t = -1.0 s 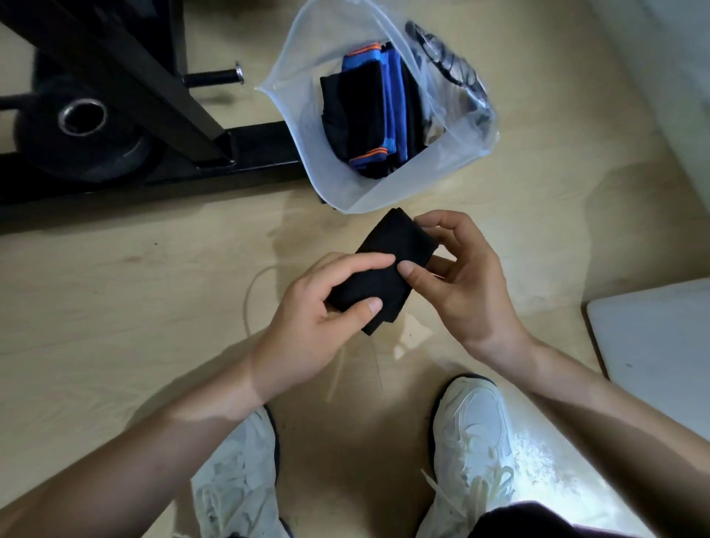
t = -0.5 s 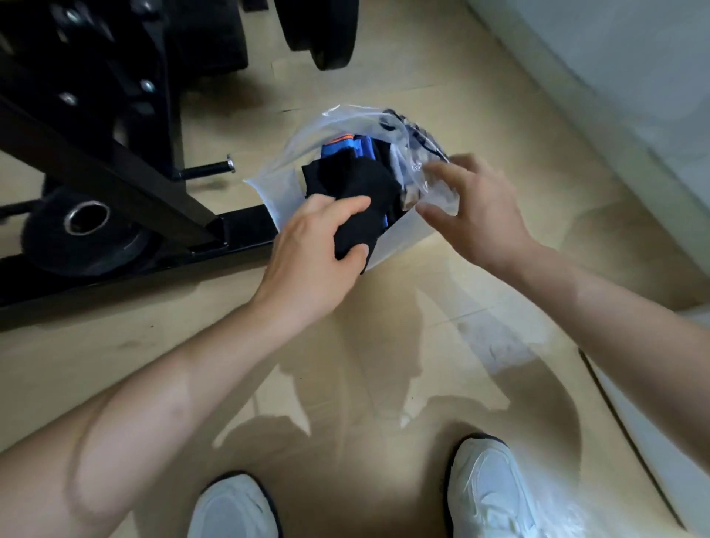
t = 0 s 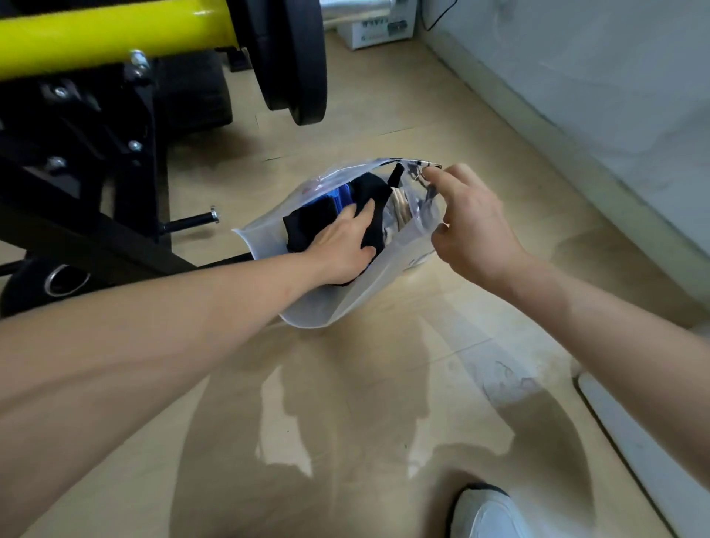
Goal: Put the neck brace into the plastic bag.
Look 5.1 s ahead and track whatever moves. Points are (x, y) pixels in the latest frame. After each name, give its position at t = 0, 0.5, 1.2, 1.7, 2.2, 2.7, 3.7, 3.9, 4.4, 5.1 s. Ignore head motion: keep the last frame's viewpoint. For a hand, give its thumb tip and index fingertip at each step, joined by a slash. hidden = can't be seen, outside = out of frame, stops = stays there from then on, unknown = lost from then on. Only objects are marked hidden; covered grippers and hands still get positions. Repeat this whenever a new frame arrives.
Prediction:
folded black neck brace: (371, 209) (374, 224) (374, 224) hidden hidden hidden hidden hidden hidden hidden
translucent plastic zip bag: (344, 235) (336, 232) (344, 235) (357, 243) (349, 238) (351, 236) (346, 234) (349, 232) (399, 195) (388, 279)
left hand: (372, 247)/(369, 196) (366, 257)/(371, 234) (395, 277)/(391, 279) (450, 281)/(437, 274) (382, 260)/(369, 262) (351, 249)/(340, 252) (253, 255)/(240, 240) (264, 254)/(258, 250) (300, 77)/(295, 98) (292, 153)/(291, 174)
right hand: (460, 225)/(428, 180) (439, 234)/(420, 184) (439, 262)/(442, 259) (448, 286)/(451, 284) (452, 273)/(457, 257) (428, 258)/(425, 261) (388, 247)/(385, 247) (403, 283)/(406, 264) (508, 99)/(513, 114) (495, 210)/(504, 216)

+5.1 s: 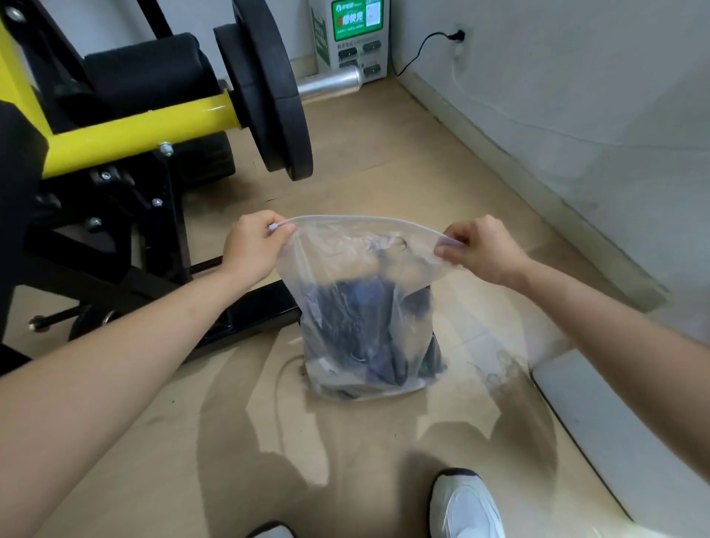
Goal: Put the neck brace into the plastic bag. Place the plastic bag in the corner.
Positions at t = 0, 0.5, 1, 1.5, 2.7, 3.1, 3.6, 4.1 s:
translucent plastic zip bag: (366, 308) (411, 219) hidden outside outside outside outside outside
left hand: (290, 223)/(289, 237) (330, 205)/(336, 212) outside outside outside outside outside outside
right hand: (440, 253)/(447, 256) (494, 174)/(504, 176) outside outside outside outside outside outside

